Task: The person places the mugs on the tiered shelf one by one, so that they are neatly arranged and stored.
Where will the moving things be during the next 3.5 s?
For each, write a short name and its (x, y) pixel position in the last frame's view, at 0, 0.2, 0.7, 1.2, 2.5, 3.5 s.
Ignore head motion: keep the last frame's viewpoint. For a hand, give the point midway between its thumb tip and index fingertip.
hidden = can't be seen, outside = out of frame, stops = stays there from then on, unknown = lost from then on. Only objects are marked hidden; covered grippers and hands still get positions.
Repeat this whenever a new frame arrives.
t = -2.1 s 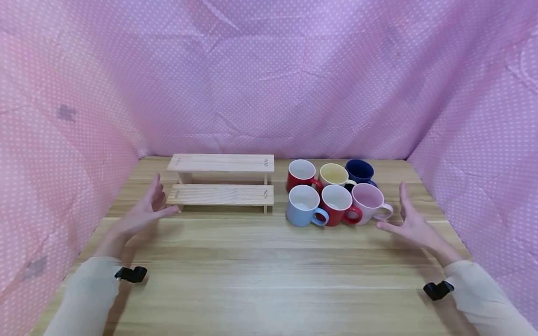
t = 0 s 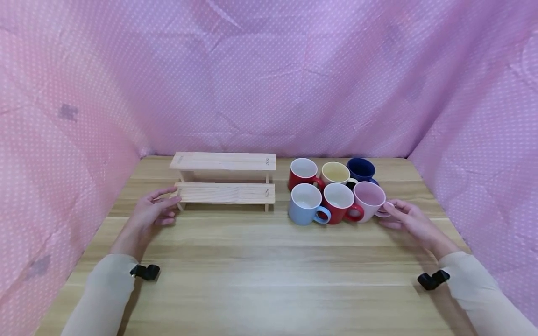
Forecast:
pink mug: (368, 200) (368, 201) (368, 200) (378, 189) (301, 164) (200, 141)
right hand: (383, 207) (383, 209) (384, 208) (400, 198) (318, 167) (210, 142)

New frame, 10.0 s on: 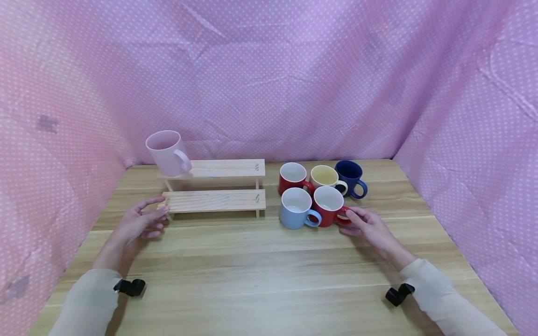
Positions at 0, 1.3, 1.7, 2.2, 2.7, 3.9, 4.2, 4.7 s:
red mug with white interior: (328, 205) (334, 198) (334, 186) (306, 168) (262, 151) (213, 150) (209, 151) (207, 153)
right hand: (343, 212) (353, 207) (358, 196) (328, 177) (280, 158) (225, 150) (220, 150) (217, 156)

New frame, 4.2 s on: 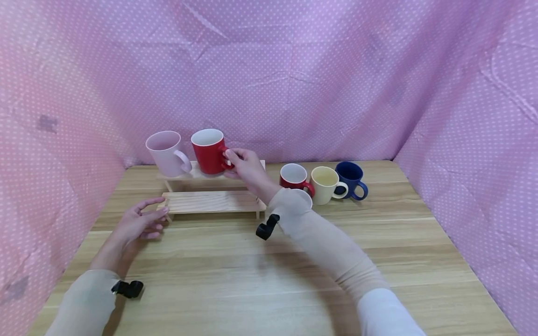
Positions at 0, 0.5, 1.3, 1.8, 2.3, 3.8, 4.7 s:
right hand: (221, 151) (218, 156) (219, 161) (227, 164) (266, 169) (313, 220) (314, 219)

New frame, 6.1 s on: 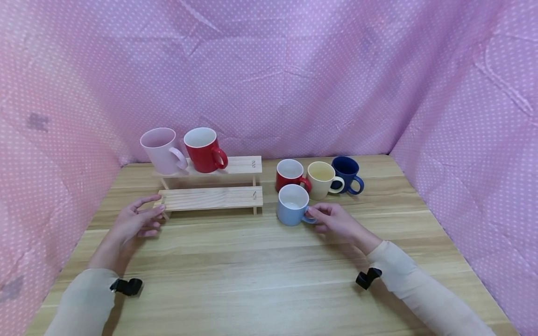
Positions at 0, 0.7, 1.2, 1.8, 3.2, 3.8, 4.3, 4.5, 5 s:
light blue mug: (293, 204) (292, 204) (292, 204) (288, 183) (245, 147) stops
right hand: (306, 213) (307, 215) (307, 215) (304, 193) (258, 152) stops

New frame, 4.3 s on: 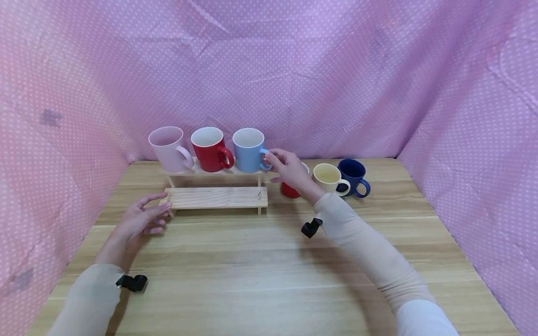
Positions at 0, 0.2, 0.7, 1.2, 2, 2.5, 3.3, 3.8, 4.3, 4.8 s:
right hand: (261, 154) (261, 155) (263, 154) (286, 146) (366, 158) (368, 175) (363, 185) stops

